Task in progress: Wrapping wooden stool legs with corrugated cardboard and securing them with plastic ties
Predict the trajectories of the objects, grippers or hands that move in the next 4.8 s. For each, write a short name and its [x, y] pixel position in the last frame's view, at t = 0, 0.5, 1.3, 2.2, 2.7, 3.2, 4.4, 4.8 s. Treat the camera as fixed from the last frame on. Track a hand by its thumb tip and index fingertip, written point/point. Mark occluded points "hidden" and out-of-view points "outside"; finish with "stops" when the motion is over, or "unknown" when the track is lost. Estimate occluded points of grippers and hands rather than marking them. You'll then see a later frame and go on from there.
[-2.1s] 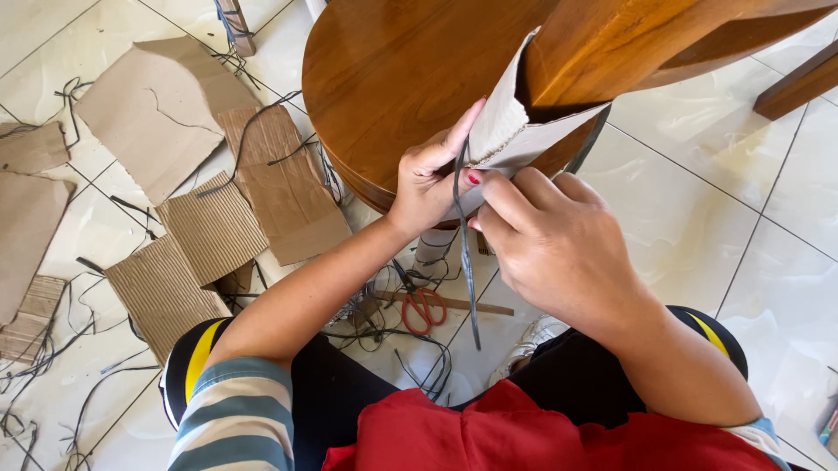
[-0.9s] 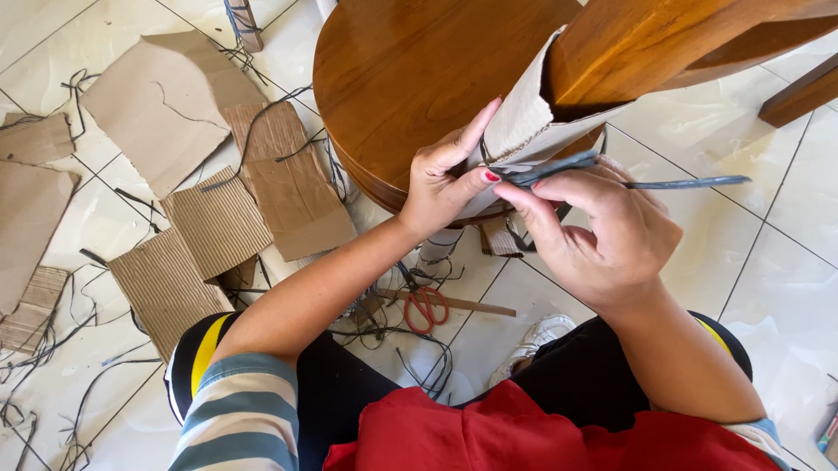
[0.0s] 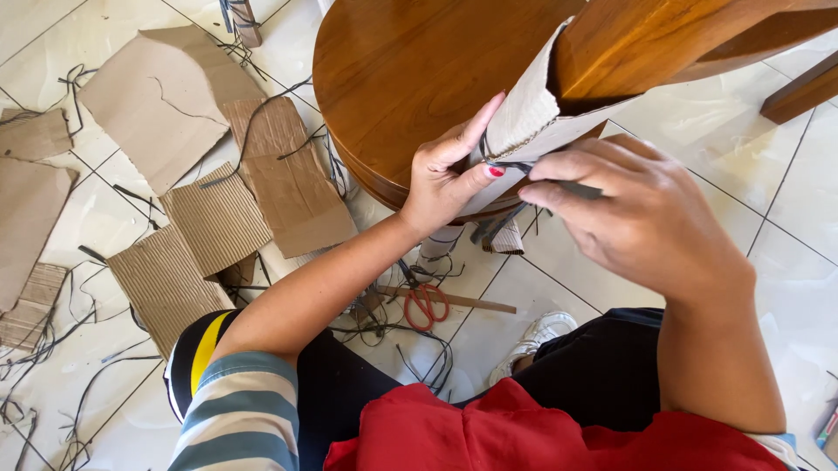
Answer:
grey plastic tie: [516, 166] [552, 170] [588, 183] [515, 172] [509, 196] [495, 194] [466, 171] [465, 155]
left hand: [508, 174]/[497, 102] [503, 167]/[491, 98] [512, 171]/[500, 99] [505, 170]/[490, 98] [510, 172]/[499, 102] [482, 188]/[446, 160] [418, 155]/[432, 174] [379, 99]/[412, 133]
right hand: [549, 192]/[532, 193] [534, 164]/[526, 162] [522, 170]/[531, 170] [549, 198]/[535, 196] [524, 212]/[522, 207] [505, 208]/[504, 201] [465, 185]/[467, 186] [463, 196]/[462, 182]

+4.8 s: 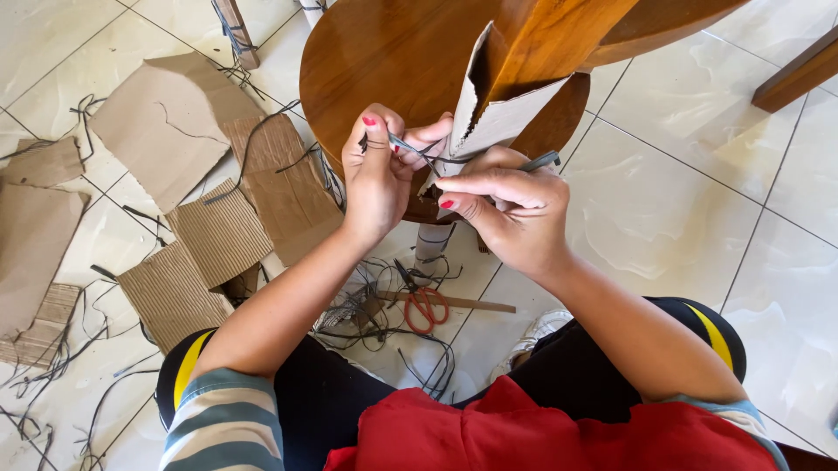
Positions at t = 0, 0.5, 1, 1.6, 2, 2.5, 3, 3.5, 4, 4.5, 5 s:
grey plastic tie: [443, 160] [459, 158] [454, 157] [455, 158] [473, 152] [476, 148] [468, 157] [489, 180] [483, 188] [489, 183] [479, 186]
pale folded cardboard sheet: [487, 124] [479, 142] [473, 140] [476, 146] [485, 140] [498, 128] stops
left hand: [357, 112]/[393, 141] [366, 106]/[400, 118] [368, 101]/[399, 116] [369, 97]/[399, 116] [383, 103]/[413, 126] [454, 176]/[453, 144] [454, 162]/[456, 164] [478, 180]/[472, 179] [475, 175]/[479, 175] [482, 178]/[484, 179] [469, 175]/[465, 181]
right hand: [441, 199]/[440, 186] [511, 184]/[506, 179] [531, 182]/[512, 195] [491, 222]/[511, 256] [557, 174]/[566, 180] [542, 174]/[555, 181] [538, 202]/[555, 203] [492, 278]/[507, 296] [458, 294]/[476, 301] [431, 284]/[447, 279] [467, 191]/[472, 199]

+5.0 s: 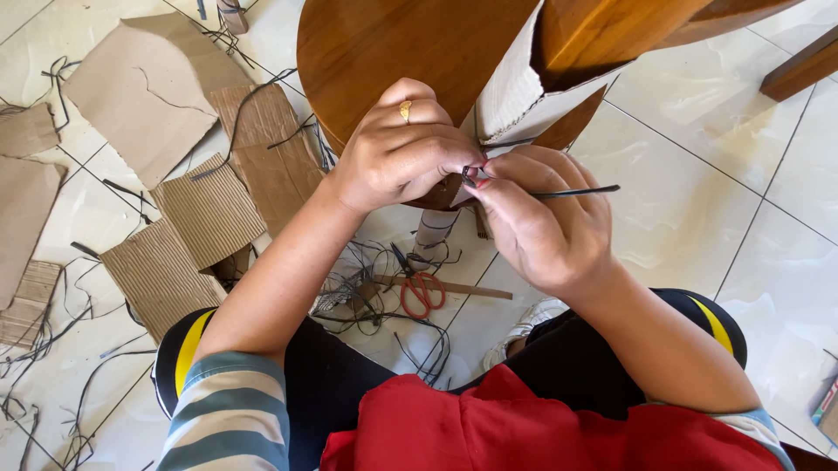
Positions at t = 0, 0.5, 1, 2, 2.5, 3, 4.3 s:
grey plastic tie: [487, 167] [477, 158] [469, 138] [471, 129] [473, 133] [484, 133] [473, 139]
left hand: [475, 155]/[471, 162] [468, 157]/[461, 148] [465, 138]/[457, 117] [466, 138]/[424, 66] [464, 158]/[448, 38] [472, 154]/[471, 62] [465, 106]/[443, 83]
right hand: [473, 172]/[481, 181] [473, 162]/[497, 155] [480, 154]/[476, 149] [498, 143]/[484, 133] [488, 152]/[474, 146] [488, 151]/[485, 145] [482, 212]/[491, 214]

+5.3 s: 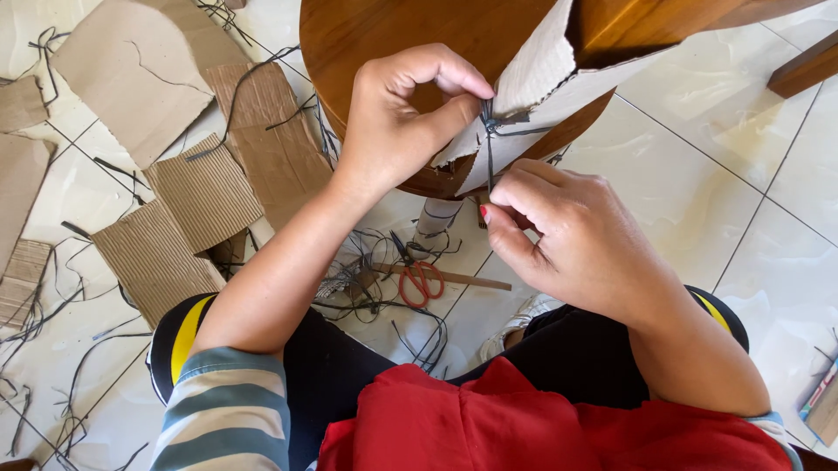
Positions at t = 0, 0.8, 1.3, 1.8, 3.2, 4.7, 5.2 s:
grey plastic tie: [490, 126] [501, 136] [487, 102] stops
grey plastic tie: hidden hidden hidden hidden [295, 187] [184, 130] [369, 94]
left hand: [472, 105]/[486, 98] [461, 122]/[478, 55] [404, 158]/[431, 116] [294, 215]/[297, 180] [271, 215]/[266, 180] [188, 151]/[180, 148] [323, 71]/[311, 61]
right hand: [497, 218]/[509, 220] [566, 182]/[584, 203] [507, 222]/[515, 203] [380, 245]/[355, 236] [361, 189]/[355, 166] [364, 233]/[347, 222] [397, 183]/[392, 158]

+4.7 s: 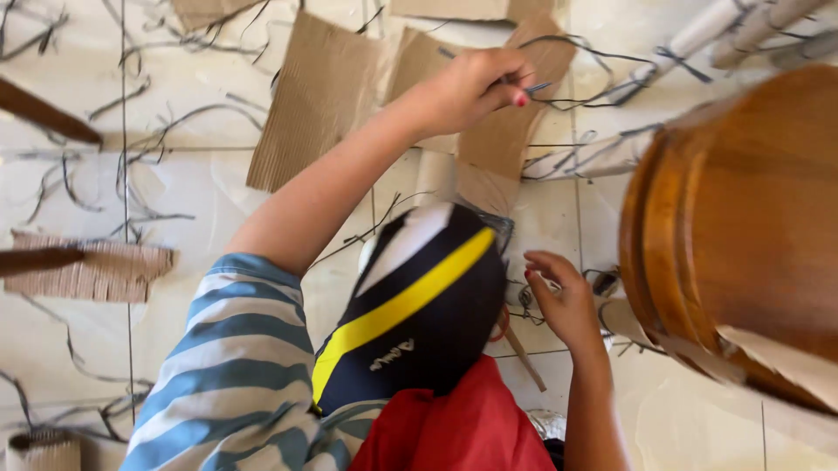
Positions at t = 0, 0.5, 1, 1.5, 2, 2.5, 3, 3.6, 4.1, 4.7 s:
grey plastic tie: [537, 89] outside outside outside outside outside outside outside outside outside
pale folded cardboard sheet: [779, 366] [779, 366] [779, 366] [779, 366] [779, 366] [779, 366] [805, 359] [825, 379] outside outside
left hand: [516, 103]/[517, 97] outside outside outside outside outside outside outside outside outside
right hand: [532, 280]/[529, 258] [772, 418]/[807, 409] outside outside outside outside outside outside outside outside

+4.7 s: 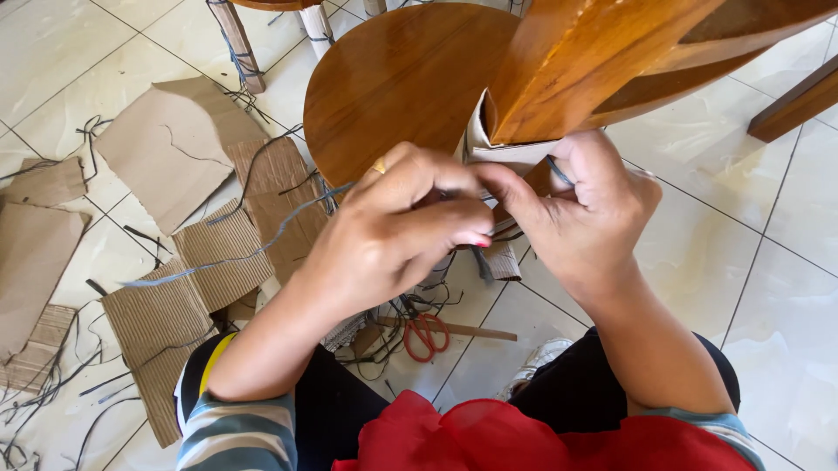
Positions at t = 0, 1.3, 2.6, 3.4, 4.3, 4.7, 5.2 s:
grey plastic tie: [343, 190] [493, 179] [489, 203] [490, 197] [478, 175] [494, 162] [502, 155]
pale folded cardboard sheet: [504, 154] [496, 183] stops
left hand: [475, 221]/[476, 226] [507, 202]/[506, 208] [492, 214]/[500, 219] [479, 202]/[472, 205] [450, 142]/[444, 143] [434, 126]/[424, 132] [472, 143]/[452, 74]
right hand: [484, 162]/[538, 151] [480, 223]/[469, 197] [506, 163]/[510, 166] [515, 179]/[526, 181] [453, 267]/[498, 265] [544, 214]/[586, 232] [542, 194]/[586, 205]

